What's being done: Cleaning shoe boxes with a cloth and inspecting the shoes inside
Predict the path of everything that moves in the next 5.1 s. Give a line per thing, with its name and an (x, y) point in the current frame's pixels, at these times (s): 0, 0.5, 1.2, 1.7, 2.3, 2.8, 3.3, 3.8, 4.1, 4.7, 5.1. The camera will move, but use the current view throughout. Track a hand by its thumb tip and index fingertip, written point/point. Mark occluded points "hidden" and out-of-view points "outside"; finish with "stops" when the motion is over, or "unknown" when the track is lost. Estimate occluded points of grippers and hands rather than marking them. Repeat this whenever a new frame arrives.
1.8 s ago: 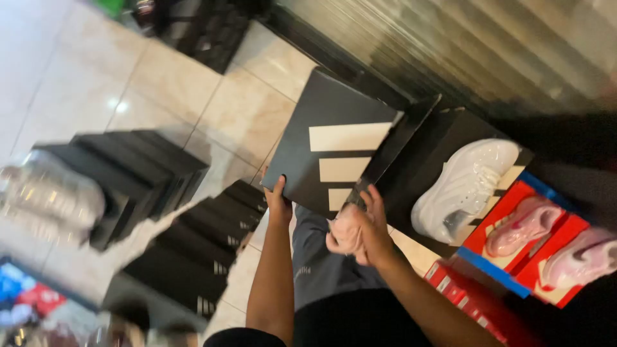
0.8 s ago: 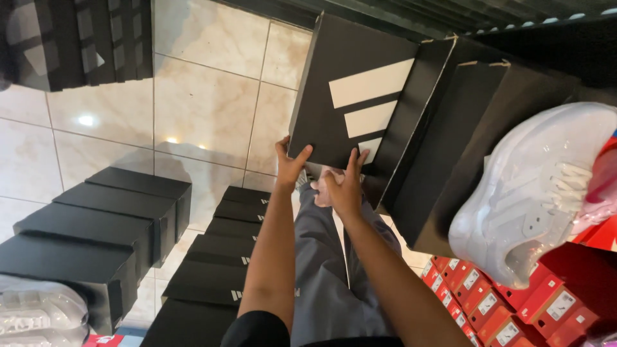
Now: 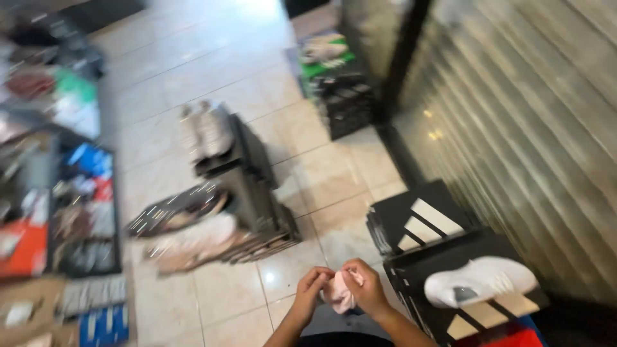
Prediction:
pink cloth: (340, 290) outside outside outside outside outside outside outside outside outside outside
left hand: (324, 277)/(332, 277) outside outside outside outside outside outside outside outside outside outside
right hand: (345, 276)/(343, 272) outside outside outside outside outside outside outside outside outside outside

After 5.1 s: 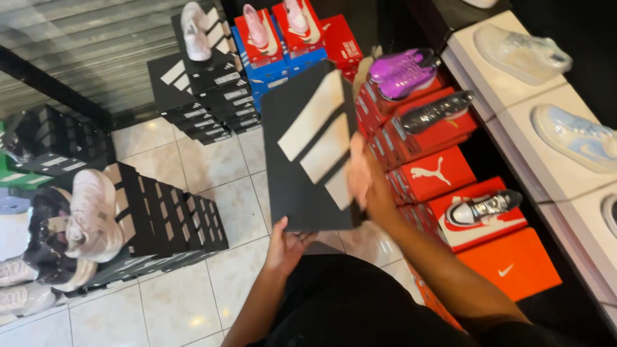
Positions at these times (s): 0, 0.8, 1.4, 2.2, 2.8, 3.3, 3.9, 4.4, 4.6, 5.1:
pink cloth: (358, 173) (284, 184) (231, 86) (159, 76) (162, 81) (135, 45) (143, 86) (142, 162) (131, 175) (52, 97)
black Adidas shoe box: (311, 149) (225, 131) (152, 74) (163, 66) (177, 75) (148, 53) (155, 59) stops
white plastic-wrapped sneaker: (94, 214) (94, 214) (94, 214) (94, 214) (94, 214) (94, 214) (94, 214) (103, 196) (103, 196) (58, 132)
left hand: (283, 216)/(293, 212) (205, 182)/(221, 184) (161, 111)/(166, 123) (150, 92)/(150, 107) (167, 108)/(163, 114) (125, 58)/(133, 59) (108, 115)/(93, 116) (121, 209)/(80, 212) (124, 204)/(97, 214) (24, 145)/(8, 147)
right hand: (370, 172)/(363, 148) (276, 151)/(276, 137) (217, 72)/(211, 68) (152, 64)/(154, 63) (156, 70)/(164, 71) (124, 32)/(131, 33) (129, 80)/(119, 81) (125, 159)/(116, 160) (112, 173)/(106, 172) (49, 99)/(38, 96)

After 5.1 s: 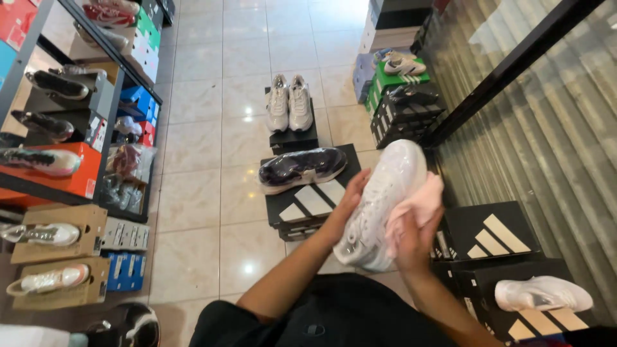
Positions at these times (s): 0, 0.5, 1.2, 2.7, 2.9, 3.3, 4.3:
pink cloth: (416, 210) (441, 180) (392, 195) (431, 228) (472, 218) (426, 225) (413, 256)
white plastic-wrapped sneaker: (381, 202) (376, 233) (375, 192) (381, 155) (423, 191) (409, 182) (430, 178)
left hand: (359, 200)/(366, 171) (370, 211)/(377, 192) (368, 196)/(368, 181) (365, 148)/(386, 150) (399, 169)/(411, 162) (403, 219)/(399, 168) (433, 204)/(423, 165)
right hand: (413, 210)/(419, 197) (393, 203)/(395, 174) (373, 233)/(379, 196) (392, 222)/(415, 171) (428, 224)/(429, 187) (414, 238)/(425, 207) (418, 253)/(429, 241)

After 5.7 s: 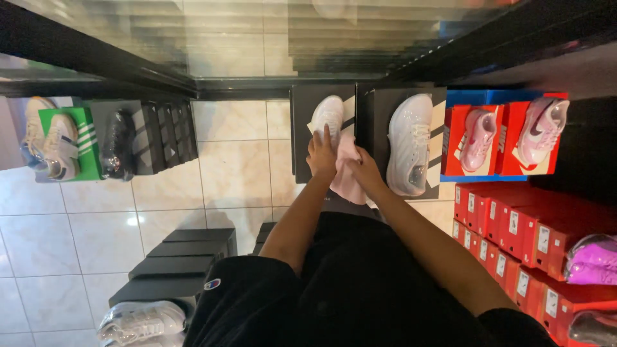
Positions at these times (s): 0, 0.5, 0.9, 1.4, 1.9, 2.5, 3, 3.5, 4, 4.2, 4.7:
pink cloth: (347, 169) (360, 170) (373, 215) outside outside outside outside outside outside outside outside
left hand: (335, 148)/(327, 126) (339, 146)/(328, 129) (362, 214)/(360, 205) outside outside outside outside outside outside outside outside
right hand: (347, 160)/(350, 147) (364, 161)/(366, 147) (380, 222)/(368, 199) (340, 336)/(319, 320) outside outside outside outside outside outside outside

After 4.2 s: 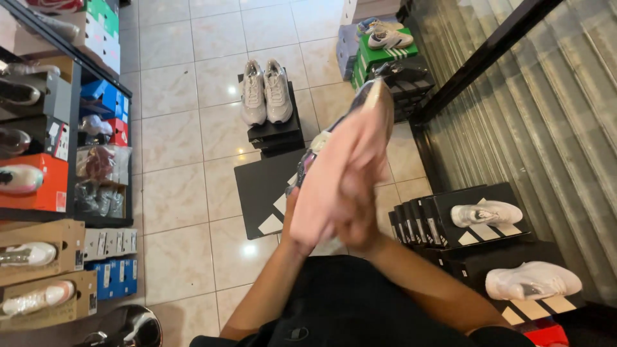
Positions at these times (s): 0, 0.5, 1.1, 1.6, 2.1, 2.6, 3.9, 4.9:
pink cloth: (339, 173) (364, 145) (423, 167) (396, 207) (350, 220) (404, 229) (520, 227) (507, 219)
dark purple plastic-wrapped sneaker: (337, 149) (335, 163) (373, 157) (333, 152) (297, 154) (356, 175) (472, 184) (477, 192)
left hand: (295, 192)/(316, 188) (296, 179)/(335, 179) (309, 179)/(353, 179) (324, 191)/(322, 163) (320, 184)/(325, 160) (342, 171)/(341, 140) (489, 193)/(468, 171) (491, 197)/(476, 180)
right hand: (339, 208)/(344, 179) (370, 150)/(389, 115) (396, 182)/(441, 165) (463, 154)/(425, 125) (400, 162)/(365, 148) (383, 239)/(398, 208) (515, 215)/(525, 206) (513, 202)/(523, 206)

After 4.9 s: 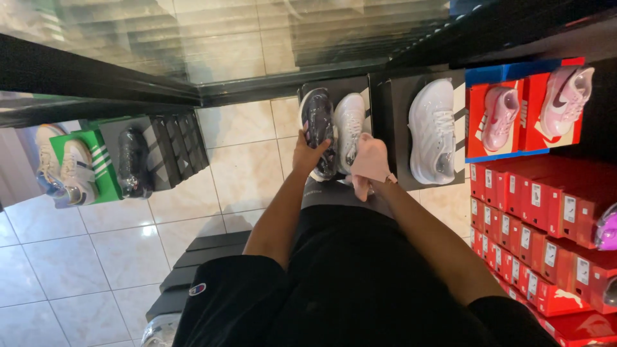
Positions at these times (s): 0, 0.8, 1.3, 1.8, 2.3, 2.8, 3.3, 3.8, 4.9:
pink cloth: (370, 164) (389, 161) (375, 242) outside outside outside (264, 346) outside (333, 309)
black Adidas shoe box: outside outside outside outside (306, 344) (309, 345) (308, 346) outside (302, 337)
left hand: (332, 139)/(302, 128) (323, 143)/(309, 135) (348, 253)/(340, 245) outside outside outside outside outside outside
right hand: (351, 148)/(354, 127) (371, 159)/(368, 132) (374, 260)/(347, 255) outside outside outside outside outside (323, 318)/(321, 302)

